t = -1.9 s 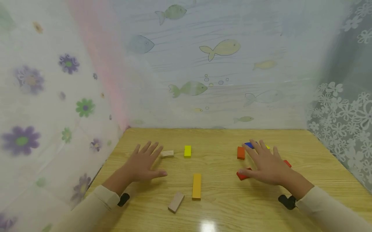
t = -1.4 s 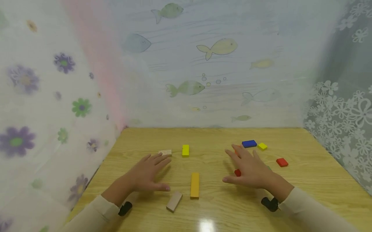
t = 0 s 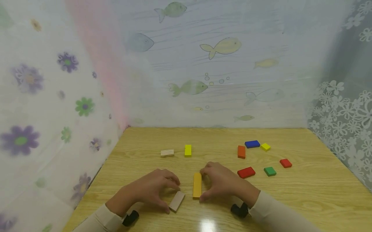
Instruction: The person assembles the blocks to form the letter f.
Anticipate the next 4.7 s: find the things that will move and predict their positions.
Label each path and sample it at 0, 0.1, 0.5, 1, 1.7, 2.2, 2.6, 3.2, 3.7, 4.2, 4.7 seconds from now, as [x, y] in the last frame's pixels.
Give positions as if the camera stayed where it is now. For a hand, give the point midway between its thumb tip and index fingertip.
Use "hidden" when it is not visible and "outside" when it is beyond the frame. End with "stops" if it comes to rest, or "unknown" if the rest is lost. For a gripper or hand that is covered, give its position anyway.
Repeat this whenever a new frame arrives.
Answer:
plain tan wooden block: [177, 201] [177, 201] [178, 201] [182, 201] [194, 198] [204, 196] [210, 196] [211, 197] stops
long amber block: [197, 186] [197, 186] [197, 185] [199, 182] [209, 176] [212, 172] stops
left hand: [175, 201] [175, 201] [175, 202] [178, 202] [190, 199] [200, 197] [205, 199] stops
right hand: [198, 186] [198, 186] [198, 186] [201, 182] [209, 175] stops

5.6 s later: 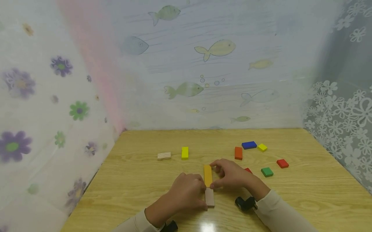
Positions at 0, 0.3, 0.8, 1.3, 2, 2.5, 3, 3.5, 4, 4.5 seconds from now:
yellow rectangular block: [185, 153] [185, 153] [185, 153] [185, 153] [185, 153] [185, 153] [185, 152] [192, 152] [198, 152] [202, 154]
left hand: [205, 201] [205, 201] [200, 188] [188, 162] [183, 151] [183, 153] [182, 152] [189, 153] [195, 153] [199, 155]

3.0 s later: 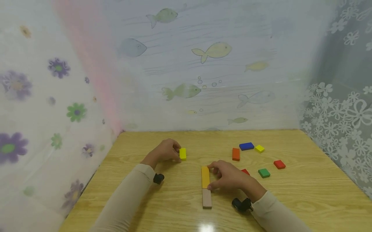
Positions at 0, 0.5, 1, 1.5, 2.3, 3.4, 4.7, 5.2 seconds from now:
yellow rectangular block: [183, 154] [190, 154] [196, 154] [200, 156] [202, 155] [203, 156] stops
left hand: [180, 154] [187, 154] [193, 155] [197, 157] [199, 156] stops

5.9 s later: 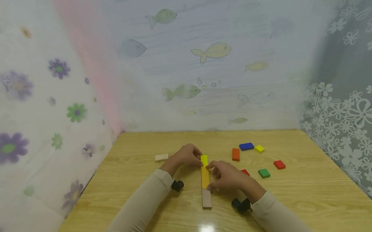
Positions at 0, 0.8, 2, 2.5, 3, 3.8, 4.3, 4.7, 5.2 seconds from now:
pale striped wooden block: [162, 157] [162, 157] [162, 157] [162, 157] [163, 157] [163, 156] [164, 156] [166, 156] [173, 154]
left hand: [201, 160] [201, 160] [172, 151] [166, 154] [163, 157] [162, 156] [162, 156] [165, 156] [171, 155]

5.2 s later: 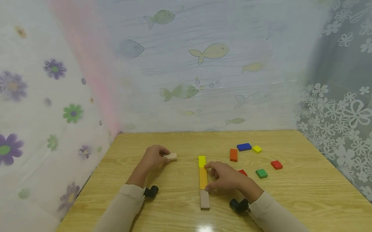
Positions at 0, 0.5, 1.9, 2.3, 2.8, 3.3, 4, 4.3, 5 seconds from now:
pale striped wooden block: [170, 157] [180, 158] [191, 161] stops
left hand: [169, 157] [178, 157] [189, 161] [189, 161] [190, 161] [190, 161] [190, 162] [189, 161] [186, 160]

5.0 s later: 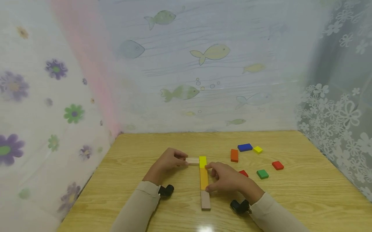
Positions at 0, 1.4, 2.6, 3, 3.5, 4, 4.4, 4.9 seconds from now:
red rectangular block: [244, 173] [244, 173] [238, 176] [237, 175] [232, 171] [224, 160] [218, 157] [220, 162]
right hand: [203, 178] [217, 169] [237, 177] [236, 176] [230, 172] [222, 161] [215, 159] [215, 162]

